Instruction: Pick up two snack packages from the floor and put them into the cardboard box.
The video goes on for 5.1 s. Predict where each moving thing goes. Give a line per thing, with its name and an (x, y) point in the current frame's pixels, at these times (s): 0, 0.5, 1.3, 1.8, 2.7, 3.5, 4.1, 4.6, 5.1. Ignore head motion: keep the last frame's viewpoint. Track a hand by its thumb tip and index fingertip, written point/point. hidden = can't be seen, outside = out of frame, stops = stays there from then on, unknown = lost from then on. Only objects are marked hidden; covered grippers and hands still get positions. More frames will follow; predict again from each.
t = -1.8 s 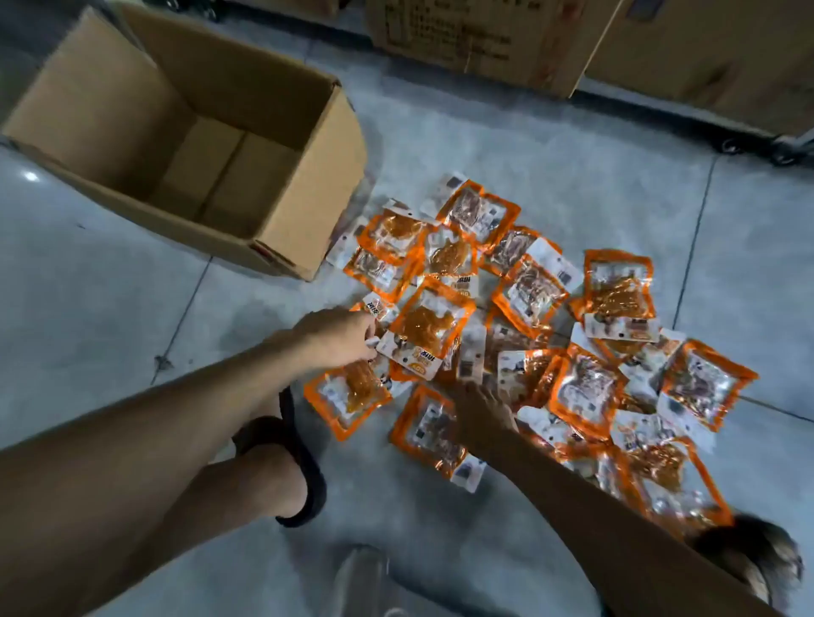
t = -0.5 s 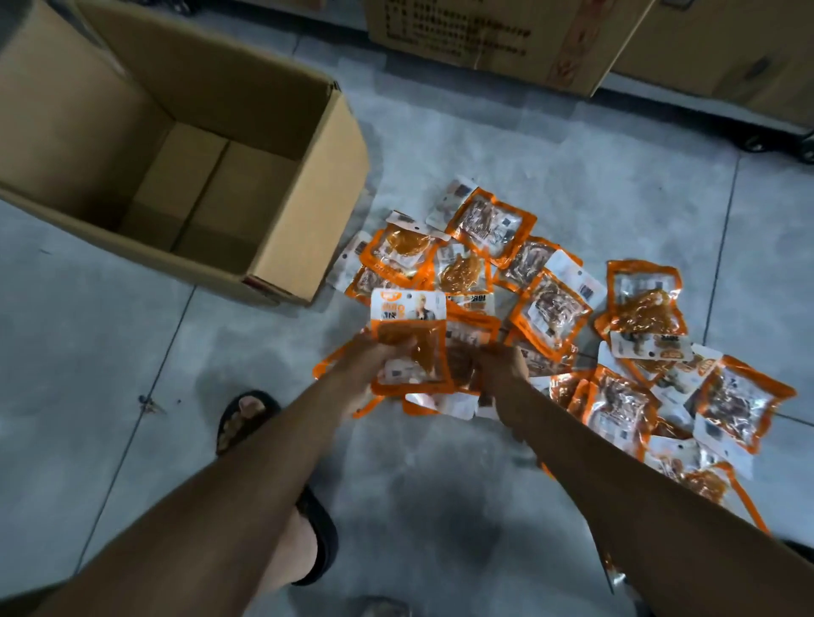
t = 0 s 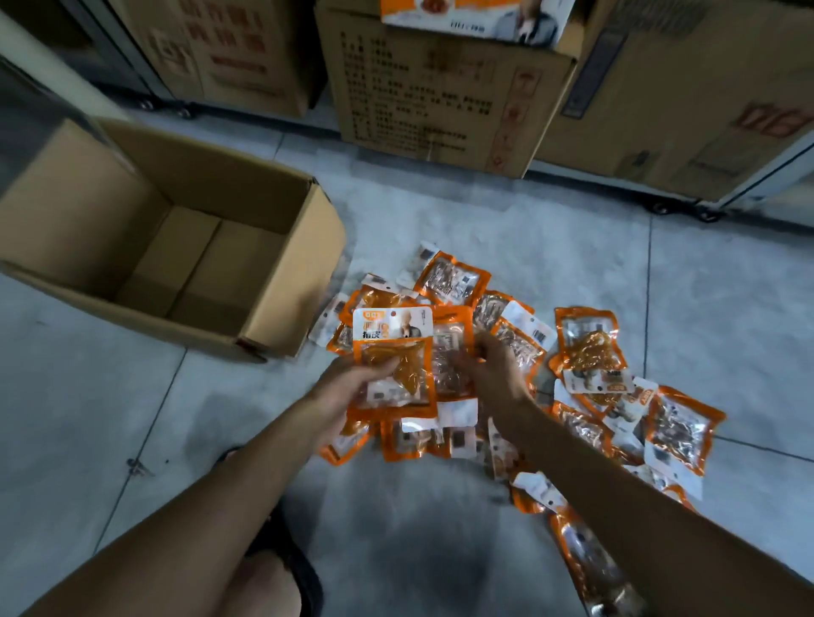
orange snack package: (393, 364) (305, 197) (113, 228) (164, 250) (208, 289) stops
orange snack package: (452, 363) (452, 290) (217, 248) (242, 303) (254, 293) (254, 293) (254, 293) (254, 293) hidden
orange snack package: (346, 441) (346, 441) (346, 441) (346, 441) (346, 441) (346, 441) (338, 420) (405, 436) (449, 467)
orange snack package: (520, 441) (520, 441) (520, 441) (520, 441) (520, 441) (520, 441) (520, 441) (509, 392) (528, 417)
left hand: (403, 364)/(402, 357) (285, 213)/(304, 213) (80, 235)/(87, 228) (120, 241)/(130, 242) (195, 255)/(186, 250) (369, 417)/(362, 383) (332, 432)/(317, 407) (410, 447)/(393, 431) (452, 473)/(412, 400)
right hand: (452, 353)/(454, 352) (426, 263)/(416, 234) (216, 233)/(236, 227) (233, 268)/(243, 268) (300, 241)/(277, 237) (528, 466)/(525, 416) unknown

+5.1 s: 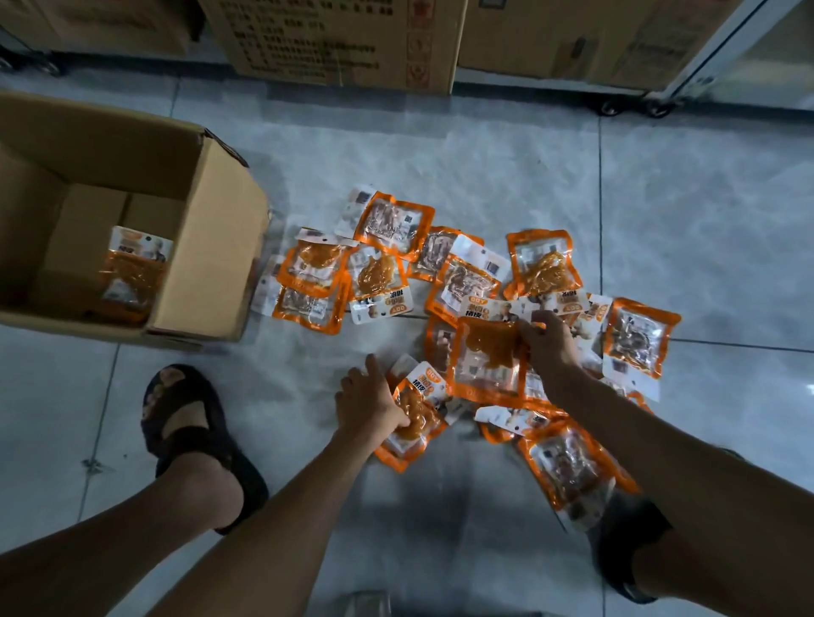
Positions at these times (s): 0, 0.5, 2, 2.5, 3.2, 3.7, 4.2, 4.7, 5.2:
orange snack package: (413, 413) (413, 416) outside (76, 209) (134, 247) stops
orange snack package: (488, 352) (472, 369) (173, 277) (182, 271) stops
orange snack package: (539, 388) (539, 388) (539, 388) (539, 388) (539, 388) (539, 388) (539, 388) (545, 372) (526, 371)
orange snack package: (630, 436) (630, 436) (630, 436) (630, 436) (630, 436) (630, 436) (630, 436) (660, 438) (584, 478)
left hand: (416, 419)/(368, 355) (430, 425)/(388, 379) outside (44, 222)/(56, 213) (71, 164)/(47, 129) (431, 226)/(413, 193) (542, 355)/(519, 326) (544, 363)/(506, 314) (519, 346)/(505, 337)
right hand: (520, 320)/(520, 318) (507, 346)/(507, 335) (142, 229)/(171, 230) (107, 171)/(86, 170) (224, 187)/(199, 190) (575, 295)/(563, 283) (622, 430)/(666, 404) (666, 426)/(665, 426) (574, 460)/(576, 421)

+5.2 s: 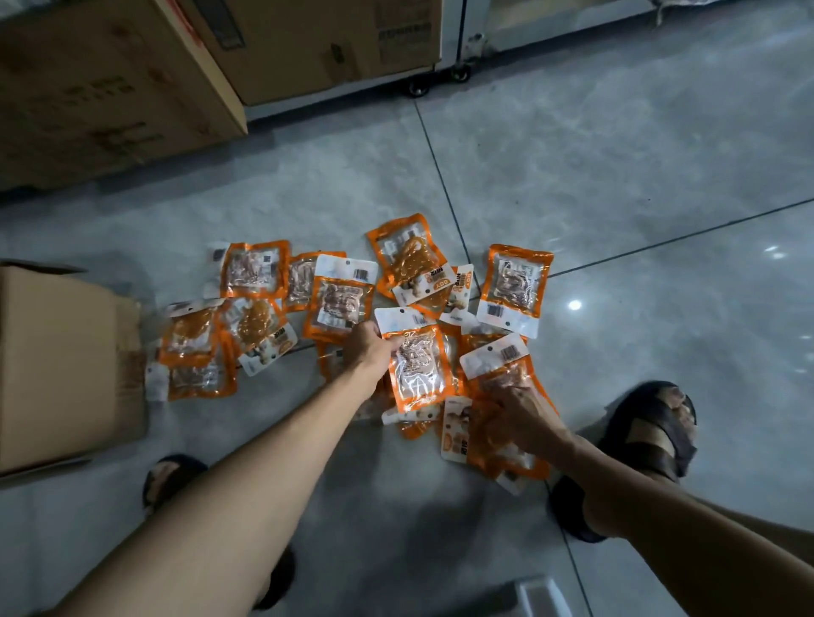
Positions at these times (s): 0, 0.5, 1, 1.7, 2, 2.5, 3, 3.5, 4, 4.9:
orange snack package: (415, 359) (353, 309) outside outside outside outside outside stops
orange snack package: (496, 439) (470, 376) (103, 221) outside (43, 397) (64, 386) stops
orange snack package: (341, 299) (341, 299) (341, 299) (341, 299) (341, 299) (341, 299) (341, 299) (341, 299) (344, 299) (330, 335)
left hand: (398, 339)/(386, 335) (322, 289)/(317, 276) outside outside outside outside outside (185, 236)/(172, 229) (350, 300)/(305, 272) (334, 338)/(329, 324)
right hand: (488, 424)/(482, 387) (468, 358)/(486, 359) (94, 209)/(111, 185) outside outside/(25, 359) outside outside (412, 278)/(401, 274) (402, 365)/(446, 338) (429, 351)/(431, 355)

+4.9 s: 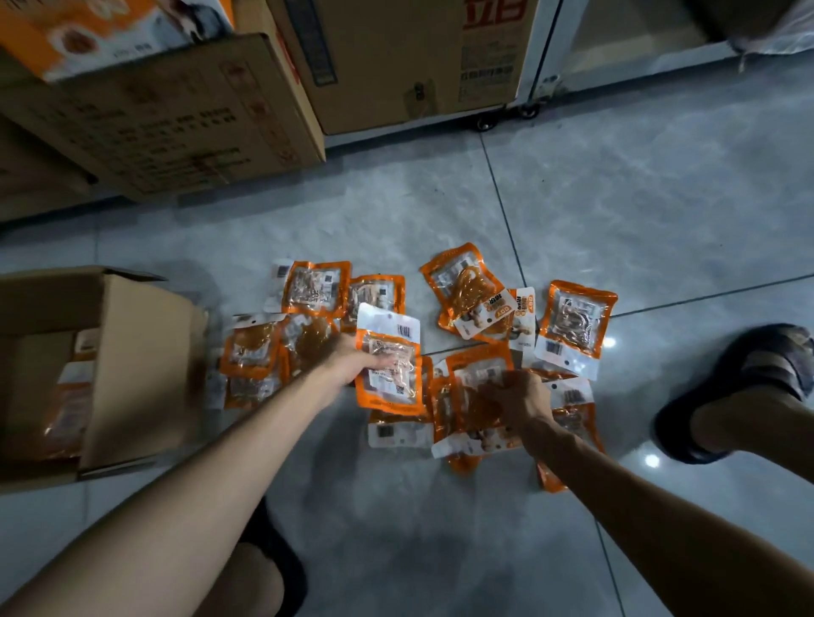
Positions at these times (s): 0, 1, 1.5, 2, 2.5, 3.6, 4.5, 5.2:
orange snack package: (388, 360) (320, 344) outside outside outside (74, 420) stops
orange snack package: (478, 401) (443, 376) (142, 317) (116, 398) (126, 400) (126, 400) hidden hidden
orange snack package: hidden (451, 435) (451, 435) (451, 435) (451, 435) (451, 435) (470, 416) (377, 378)
orange snack package: (571, 430) (571, 430) (571, 430) (571, 430) (571, 430) (571, 430) (553, 433) (504, 408)
left hand: (394, 365)/(387, 349) (330, 363)/(309, 342) outside outside outside (165, 259)/(171, 243) (483, 414)/(418, 405) (380, 373)/(369, 357)
right hand: (485, 385)/(487, 389) (435, 363)/(436, 360) (80, 287)/(82, 230) (54, 391)/(87, 376) (30, 351)/(29, 350) (391, 314)/(380, 302) (558, 406)/(573, 417) (506, 399)/(499, 388)

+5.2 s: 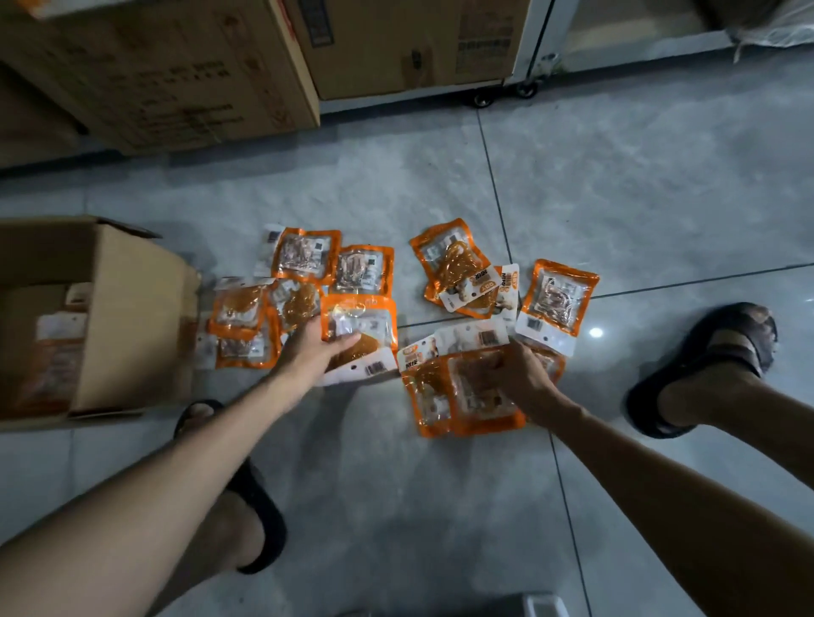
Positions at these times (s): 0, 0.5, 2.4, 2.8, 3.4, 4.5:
orange snack package: (359, 338) (308, 334) outside outside outside hidden
orange snack package: (481, 378) (432, 393) hidden (72, 354) (72, 354) hidden
left hand: (362, 335)/(353, 321) (317, 351)/(312, 323) outside (17, 362)/(23, 347) (20, 256)/(8, 211) (467, 261)/(426, 256)
right hand: (482, 368)/(477, 357) (423, 385)/(466, 361) unknown

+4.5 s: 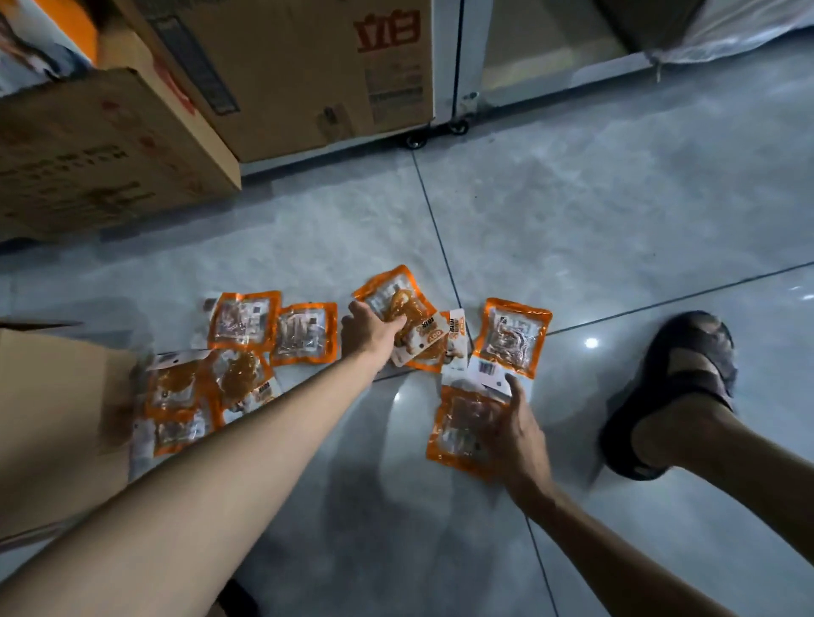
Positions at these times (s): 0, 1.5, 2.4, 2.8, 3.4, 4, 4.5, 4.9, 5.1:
orange snack package: (402, 314) (395, 325) outside outside outside outside outside stops
orange snack package: (467, 426) (498, 347) (106, 389) outside outside stops
left hand: (408, 313)/(368, 310) (411, 323)/(369, 299) outside outside outside outside outside outside (95, 348)/(92, 324)
right hand: (475, 421)/(501, 374) (486, 326)/(502, 337) (87, 365)/(122, 354) outside outside/(2, 379) outside outside (141, 312)/(114, 307) (302, 335)/(314, 301)

